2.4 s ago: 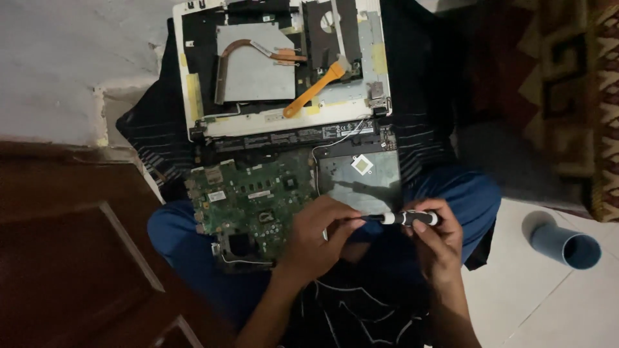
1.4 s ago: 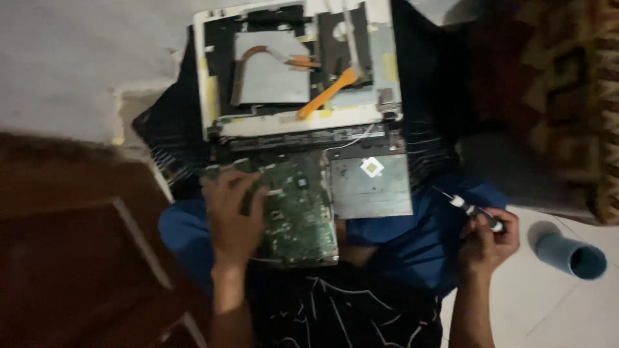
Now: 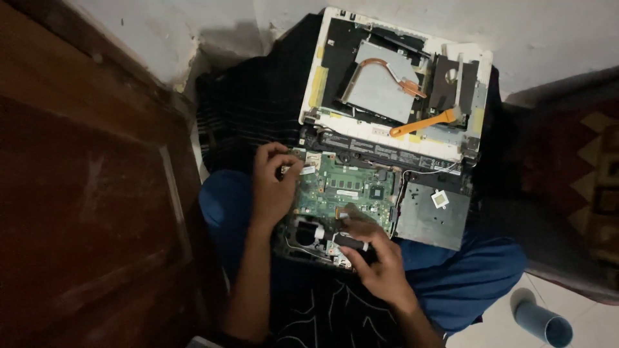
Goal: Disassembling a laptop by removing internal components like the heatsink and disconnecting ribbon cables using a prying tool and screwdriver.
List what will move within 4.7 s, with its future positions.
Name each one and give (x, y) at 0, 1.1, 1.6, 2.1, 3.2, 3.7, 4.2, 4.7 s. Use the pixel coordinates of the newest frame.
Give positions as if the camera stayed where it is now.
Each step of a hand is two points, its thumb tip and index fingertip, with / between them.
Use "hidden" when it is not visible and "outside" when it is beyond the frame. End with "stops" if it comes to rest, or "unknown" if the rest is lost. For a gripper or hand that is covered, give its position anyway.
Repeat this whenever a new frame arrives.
black and white screwdriver: (342, 240) (414, 137) (400, 138) stops
small orange-handled brush: (428, 123) (428, 123) (425, 124) (420, 128) (406, 147) stops
small wireless card with white label: (307, 171) (305, 195) (319, 198) (314, 200) (357, 222) (426, 263) (428, 259) (461, 277)
left hand: (300, 167)/(297, 167) (294, 186)/(295, 186) (306, 189)/(306, 193) (303, 194)/(302, 193) (343, 218)/(344, 214) (418, 258)/(419, 254) (407, 259)/(407, 253) (442, 281)/(447, 276)
right hand: (339, 252)/(348, 238) (414, 148)/(424, 134) (439, 131)/(430, 122) (428, 126)/(422, 126) (436, 181)/(439, 163) (410, 268)/(410, 262) (416, 264)/(415, 264) (444, 283)/(437, 279)

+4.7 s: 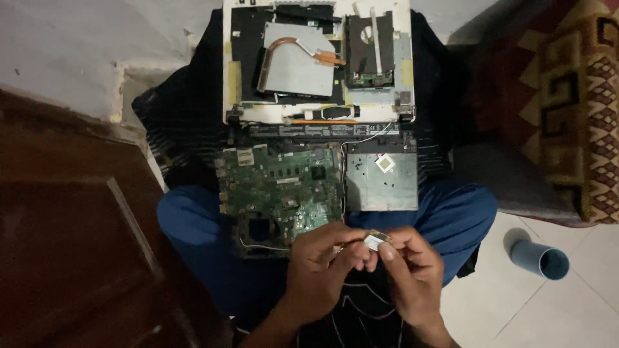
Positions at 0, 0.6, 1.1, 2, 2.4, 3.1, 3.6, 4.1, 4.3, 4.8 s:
small wireless card with white label: (375, 241) (374, 269) (378, 277) (365, 262) (361, 257) (357, 258) (356, 242) (361, 244) stops
left hand: (364, 249)/(371, 242) (357, 276)/(362, 264) (356, 269)/(364, 259) (354, 276)/(356, 253) (354, 258)/(351, 255) (348, 261)/(343, 251) (349, 255)/(345, 235) (352, 266)/(348, 232) (346, 259)/(348, 233) (347, 259)/(348, 236)
right hand: (383, 249)/(377, 247) (385, 281)/(382, 283) (391, 292)/(385, 268) (361, 281)/(379, 258) (354, 281)/(369, 253) (356, 277)/(362, 250) (351, 263)/(362, 240) (360, 266)/(365, 259) (360, 266)/(370, 257) (376, 258)/(389, 245)

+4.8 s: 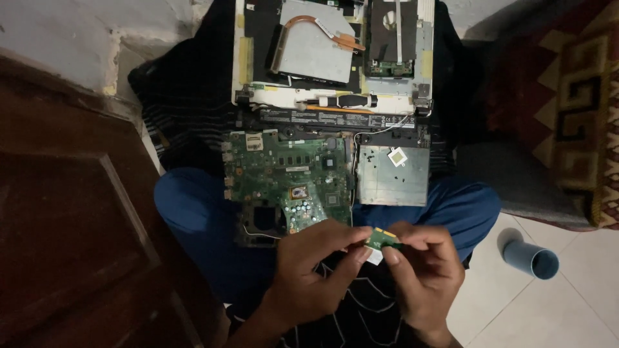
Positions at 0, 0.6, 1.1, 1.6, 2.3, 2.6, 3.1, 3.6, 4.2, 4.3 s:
left hand: (364, 255)/(368, 231) (355, 250)/(357, 248) (362, 255)/(363, 251) (367, 254)/(370, 244) (369, 255)/(372, 255) (369, 256)/(373, 253) (366, 257)/(369, 257) (365, 254)/(369, 257) (375, 255)/(372, 253) (376, 255)/(373, 253)
right hand: (388, 254)/(403, 242) (380, 260)/(386, 260) (380, 268)/(384, 249) (375, 262)/(387, 235) (375, 259)/(398, 227) (369, 270)/(398, 231) (370, 265)/(399, 241) (385, 265)/(402, 248) (386, 256)/(386, 251) (386, 257)/(387, 252)

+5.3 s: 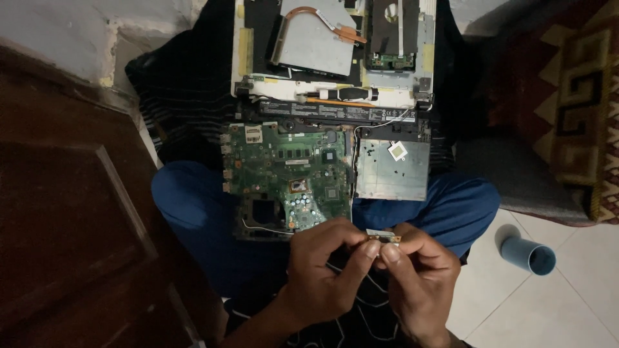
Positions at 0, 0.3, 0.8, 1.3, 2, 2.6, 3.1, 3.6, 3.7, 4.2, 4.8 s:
small orange-handled brush: (345, 103) (345, 103) (345, 103) (345, 103) (345, 103) (314, 102) (378, 132) (371, 219) (363, 219) (363, 210) (345, 170)
small wireless card with white label: (384, 238) (381, 235) (369, 240) (404, 189) (428, 158) (423, 157) stops
left hand: (376, 249)/(371, 255) (371, 244)/(366, 244) (359, 240)/(341, 236) (343, 231)/(343, 210) (228, 179)/(213, 165) (191, 161)/(200, 151) (197, 160)/(206, 152) (236, 158)/(221, 138) (239, 155)/(227, 134) (252, 148)/(222, 123) (325, 186)/(306, 151)
right hand: (386, 250)/(385, 260) (383, 250)/(382, 243) (366, 253)/(367, 236) (405, 199)/(422, 185) (427, 161)/(436, 165) (315, 113)/(315, 102) (371, 137)/(373, 132) (373, 233)/(371, 218) (366, 234)/(363, 218) (367, 234)/(360, 202) (344, 194)/(341, 181)

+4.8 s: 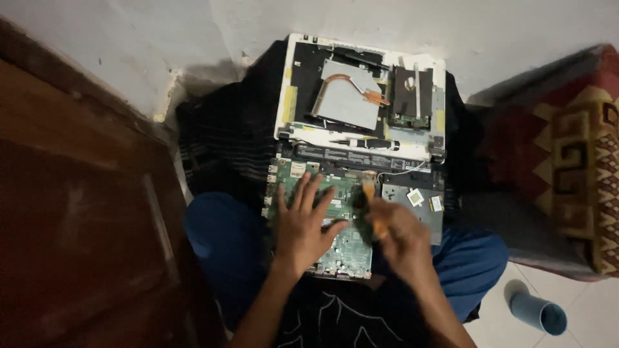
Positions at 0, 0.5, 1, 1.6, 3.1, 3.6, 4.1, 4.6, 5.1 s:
small orange-handled brush: (373, 208) (368, 214) (378, 236) (390, 301) (347, 282) (336, 250) (314, 235) (281, 227) (287, 184)
left hand: (348, 222)/(333, 190) (345, 222)/(330, 189) (347, 219)/(333, 187) (333, 208)/(332, 190) (301, 198)/(299, 181) (299, 228)/(255, 186) (298, 236)/(258, 184) (299, 233)/(264, 185) (303, 240)/(263, 184)
right hand: (374, 228)/(368, 217) (368, 232)/(362, 222) (376, 249)/(375, 238) (379, 308)/(385, 304) (349, 299)/(347, 288) (341, 270)/(341, 267) (307, 241)/(304, 233) (271, 230)/(270, 229) (277, 185)/(285, 186)

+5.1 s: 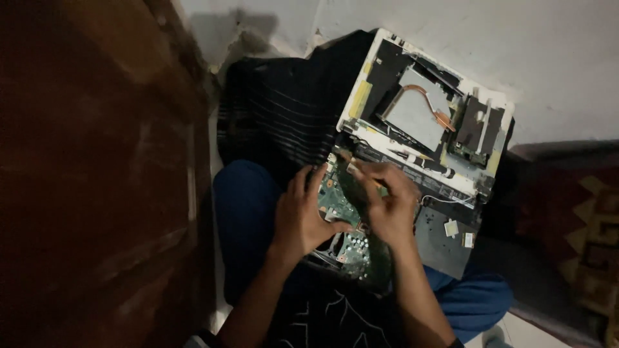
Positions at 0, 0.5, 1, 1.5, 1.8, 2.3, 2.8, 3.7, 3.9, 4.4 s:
small orange-handled brush: (362, 173) (385, 203) (399, 203) (423, 219) (432, 219) (443, 240) (434, 253) (414, 310) (413, 299) (402, 265)
right hand: (355, 171)/(363, 175) (371, 201)/(376, 206) (391, 201)/(399, 198) (418, 220)/(423, 217) (428, 221)/(436, 221) (437, 237)/(445, 239) (427, 259)/(434, 256) (406, 313)/(413, 312) (405, 299)/(408, 293) (394, 265)/(396, 259)

